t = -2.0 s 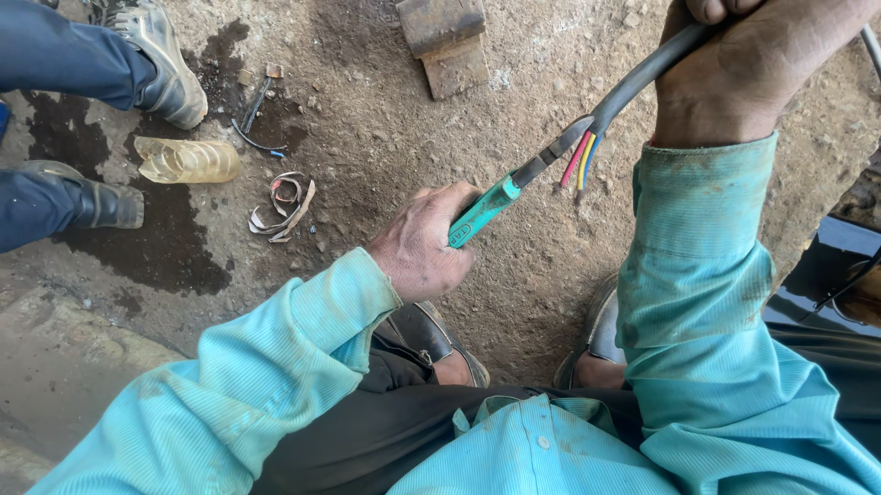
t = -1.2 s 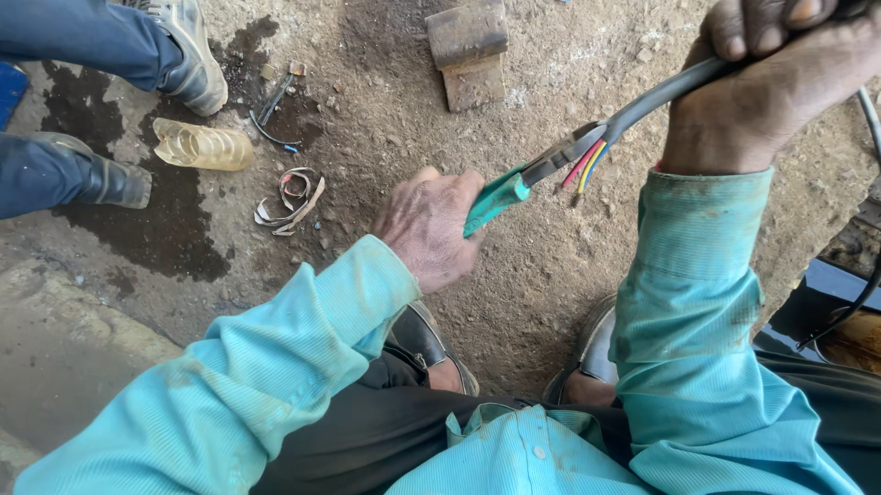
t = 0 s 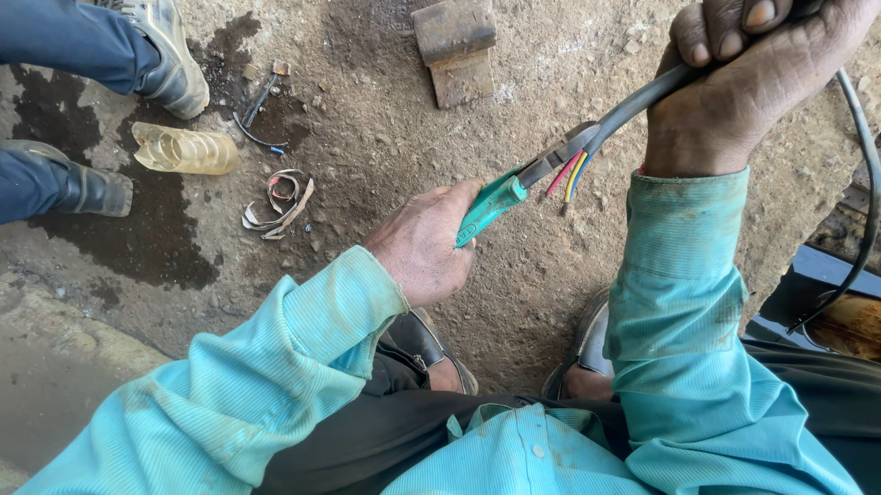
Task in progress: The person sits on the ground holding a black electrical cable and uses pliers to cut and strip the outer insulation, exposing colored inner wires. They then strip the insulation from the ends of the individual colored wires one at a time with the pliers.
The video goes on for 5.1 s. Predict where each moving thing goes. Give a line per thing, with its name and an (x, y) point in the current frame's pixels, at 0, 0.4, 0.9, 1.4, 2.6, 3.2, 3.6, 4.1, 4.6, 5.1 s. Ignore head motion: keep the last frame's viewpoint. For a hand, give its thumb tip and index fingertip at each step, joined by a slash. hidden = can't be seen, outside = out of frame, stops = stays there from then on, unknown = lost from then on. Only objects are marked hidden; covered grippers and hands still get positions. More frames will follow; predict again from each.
dark three-core electrical cable: (647, 95) (642, 98) (638, 94) (646, 101) (636, 99) (642, 106) (634, 108) (627, 118) (627, 114) (639, 128)
left hand: (464, 244)/(478, 192) (460, 241)/(471, 198) (481, 233)/(459, 212) (481, 248)/(483, 217) (484, 229)/(463, 200) (495, 249)/(499, 201) (479, 245)/(478, 185) (469, 248)/(473, 197) (484, 239)/(469, 209) (478, 224)/(462, 203)
right hand: (868, 2)/(767, 47) (872, 1)/(768, 43) outside/(782, 28) outside/(786, 28) (861, 2)/(760, 46) (871, 2)/(757, 54) (846, 7)/(739, 52) (832, 13)/(729, 59) (850, 20)/(739, 57) (861, 2)/(762, 56)

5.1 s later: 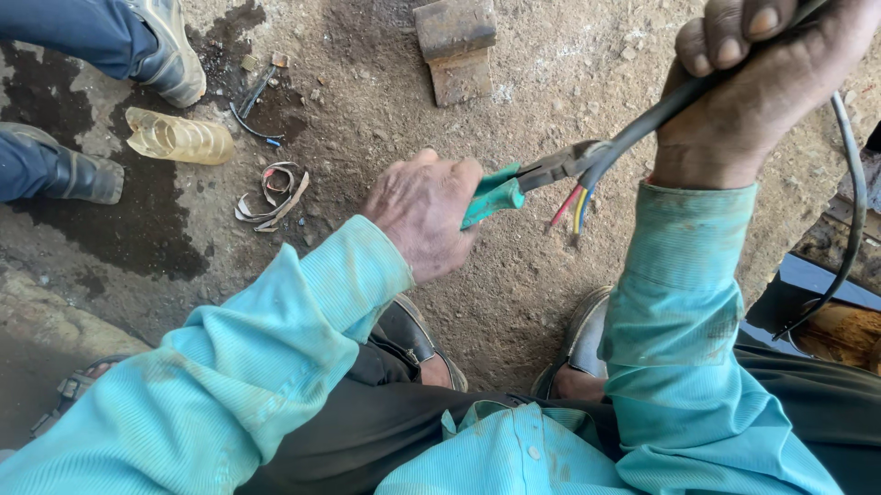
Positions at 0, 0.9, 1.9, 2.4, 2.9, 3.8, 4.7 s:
green-handled cutting pliers: (515, 183) (514, 187) (510, 187) (519, 179) (514, 202) (522, 195) (517, 189)
dark three-core electrical cable: (644, 122) (639, 112) (625, 125) (639, 120) (642, 131) (647, 128) (636, 129)
left hand: (479, 215)/(464, 193) (475, 247)/(472, 186) (475, 235)/(466, 197) (484, 224)/(469, 196) (464, 245)/(469, 222) (475, 255)/(477, 170) (465, 241)/(474, 183)
right hand: outside/(771, 51) (854, 14)/(742, 67) (853, 30)/(737, 66) (858, 31)/(750, 64) (854, 21)/(749, 72) (876, 31)/(779, 72) (859, 34)/(755, 66)

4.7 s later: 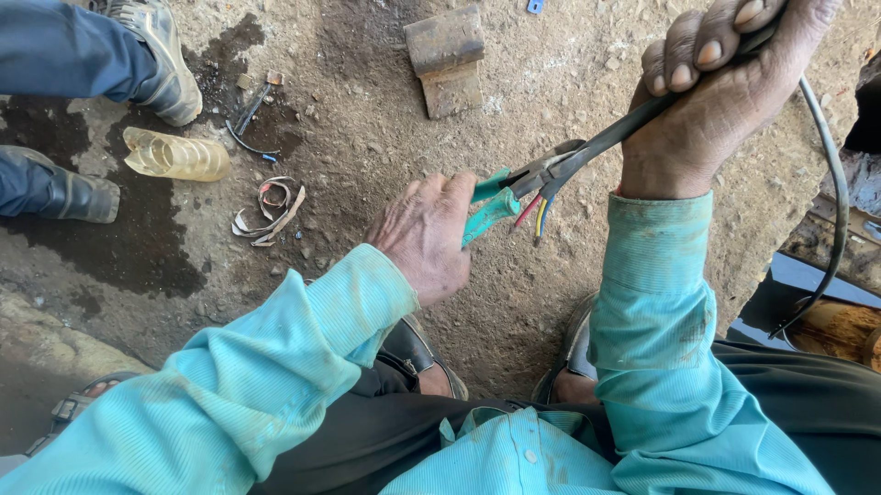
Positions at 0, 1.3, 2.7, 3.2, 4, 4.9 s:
green-handled cutting pliers: (507, 191) (497, 181) (504, 172) (501, 167) (508, 166) (511, 175)
dark three-core electrical cable: (619, 129) (626, 108) (620, 112) stops
left hand: (458, 243)/(465, 186) (461, 218)/(449, 192) (454, 230)/(451, 145) (459, 219)/(451, 162) (470, 205)/(455, 176) (473, 234)/(465, 163)
right hand: (823, 31)/(729, 65) outside (837, 19)/(731, 35) (851, 23)/(736, 46) (848, 6)/(736, 37) outside/(733, 43)

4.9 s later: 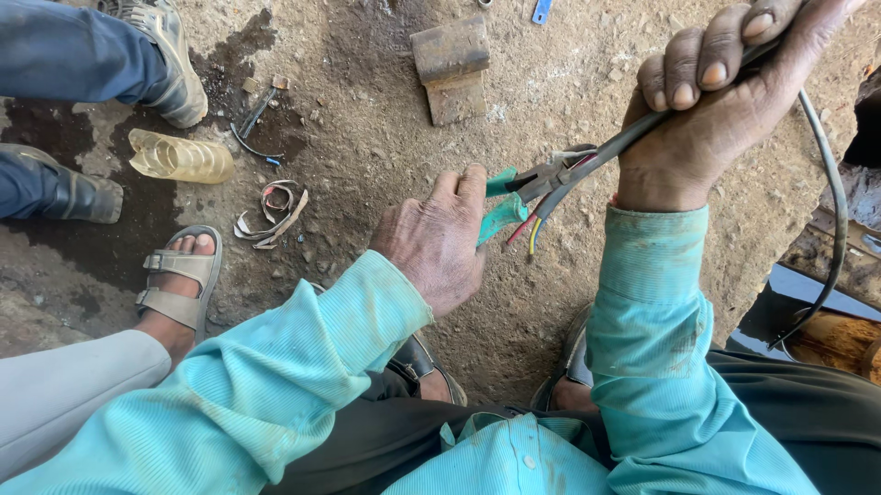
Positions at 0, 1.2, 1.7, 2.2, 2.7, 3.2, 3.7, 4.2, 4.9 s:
green-handled cutting pliers: (515, 193) (518, 194) (519, 207) (515, 193) (516, 198) (519, 196) (490, 163) (491, 133) (485, 141)
dark three-core electrical cable: (624, 139) (622, 141) (628, 144) (615, 144) (613, 146) (613, 148) (615, 165) (604, 200) (584, 215)
left hand: (476, 249)/(469, 180) (497, 229)/(476, 204) (492, 254)/(498, 216) (478, 247)/(477, 171) (497, 248)/(478, 200) (513, 233)/(496, 196) (455, 169)/(489, 128) (440, 103)/(496, 56) (432, 89)/(498, 60)
right hand: (836, 34)/(733, 71) (856, 60)/(741, 76) (847, 44)/(740, 74) (819, 55)/(707, 79) (845, 59)/(711, 84) (833, 55)/(720, 85) (802, 28)/(718, 89) (762, 12)/(701, 90) (693, 24)/(653, 99)

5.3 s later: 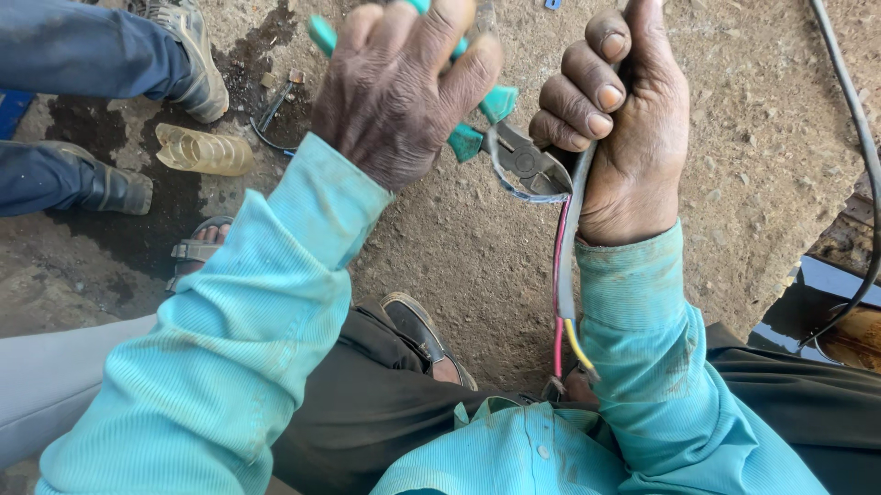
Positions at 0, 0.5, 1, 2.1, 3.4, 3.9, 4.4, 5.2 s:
green-handled cutting pliers: (480, 121) (484, 146) (458, 168) (406, 211) stops
dark three-core electrical cable: (575, 193) (584, 183) (603, 163) outside outside outside outside (608, 13)
left hand: (450, 82)/(479, 47) (470, 123)/(468, 99) (452, 205)/(443, 188) (480, 93)/(466, 98) (542, 98)/(529, 100) outside outside outside
right hand: outside/(627, 72) outside/(651, 60) outside/(688, 60) (530, 38)/(523, 35) (637, 7)/outside (552, 33)/outside (614, 23)/outside (550, 59)/(541, 5)

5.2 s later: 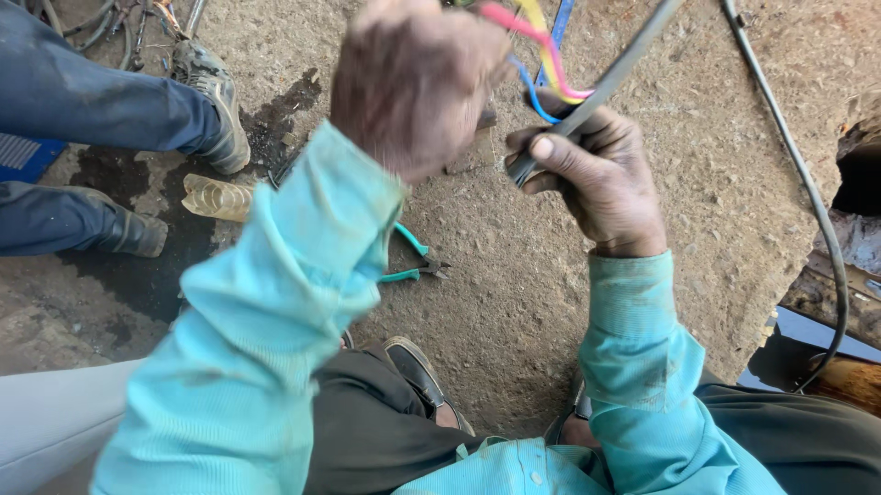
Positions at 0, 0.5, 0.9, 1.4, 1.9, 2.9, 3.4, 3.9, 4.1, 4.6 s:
dark three-core electrical cable: (581, 113) (597, 98) (526, 113) (535, 124) (509, 127) (428, 208) (626, 82) (609, 56) (638, 17) (619, 92)
left hand: (516, 55)/(483, 64) outside outside/(487, 66) (546, 4)/(491, 38) outside/(446, 58) (428, 55)/(390, 70) (592, 88)/(551, 51) (576, 28)/(562, 6) (605, 25)/(576, 26) (591, 86)/(596, 70)
right hand: (540, 142)/(531, 104) (555, 127)/(547, 107) (516, 125)/(489, 134) (550, 135)/(522, 176) (605, 39)/(580, 36) (458, 224)/(498, 228) (463, 187)/(447, 167) (653, 10)/(594, 107) (658, 2)/(615, 63) (631, 37)/(602, 103)

